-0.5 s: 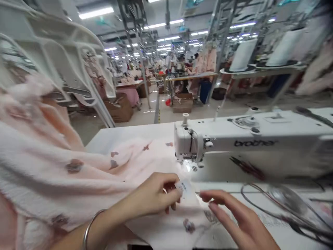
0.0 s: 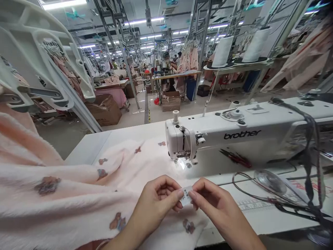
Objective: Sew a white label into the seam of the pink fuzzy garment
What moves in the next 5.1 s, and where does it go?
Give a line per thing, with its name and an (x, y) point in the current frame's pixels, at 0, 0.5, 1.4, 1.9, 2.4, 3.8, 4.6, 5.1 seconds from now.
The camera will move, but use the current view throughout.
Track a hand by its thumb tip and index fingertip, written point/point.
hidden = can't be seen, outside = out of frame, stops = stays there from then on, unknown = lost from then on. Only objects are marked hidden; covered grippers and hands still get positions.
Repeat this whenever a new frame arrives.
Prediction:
pink fuzzy garment with bear print: (88, 191) (95, 191) (117, 185) (117, 184) (115, 184) (116, 183) (117, 183) (115, 181)
small white label: (186, 196) (183, 189) (179, 180) (179, 180) (179, 180) (180, 179) (180, 179) (176, 171)
left hand: (188, 192)/(182, 195) (167, 167)/(168, 169) (179, 174)/(177, 176) (179, 174)/(177, 176) (174, 175)/(175, 171) (174, 194)/(182, 180) (175, 195)/(183, 181) (172, 185)/(180, 172)
right hand: (190, 189)/(193, 200) (188, 207)/(183, 197) (190, 192)/(184, 178) (191, 193)/(184, 178) (190, 192)/(184, 179) (192, 191)/(186, 179) (194, 181)/(186, 174) unknown

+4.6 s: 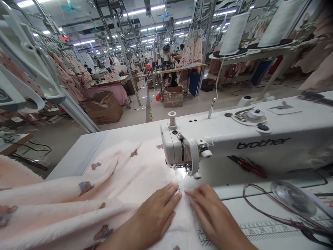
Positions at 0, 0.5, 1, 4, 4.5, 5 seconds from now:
pink fuzzy garment with bear print: (101, 200) (101, 196) (100, 195) (24, 214) (14, 228) (38, 214)
small white label: (180, 187) (172, 175) (171, 173) outside outside (150, 195)
left hand: (172, 212)/(183, 195) (170, 199)/(179, 183) (168, 195)/(177, 180) (82, 198)/(58, 193) (93, 189)/(97, 187) (162, 205)/(158, 172)

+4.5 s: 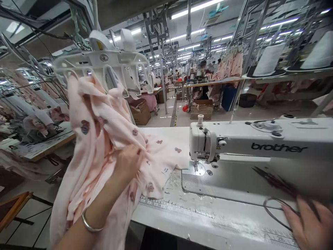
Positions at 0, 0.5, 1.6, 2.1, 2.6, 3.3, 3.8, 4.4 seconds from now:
pink fuzzy garment with bear print: (112, 156) (115, 158) (138, 156) (139, 156) (137, 156) (138, 155) (138, 155) (136, 154)
small white label: (165, 171) (178, 164) (196, 161) (198, 158) (197, 157) (197, 158) (197, 158) hidden
left hand: (143, 153)/(143, 154) (182, 184)/(182, 162) (191, 177)/(195, 164) (191, 181)/(198, 171) (190, 178)/(197, 168) (191, 178)/(197, 169) (190, 178)/(198, 169) (190, 172)/(196, 165)

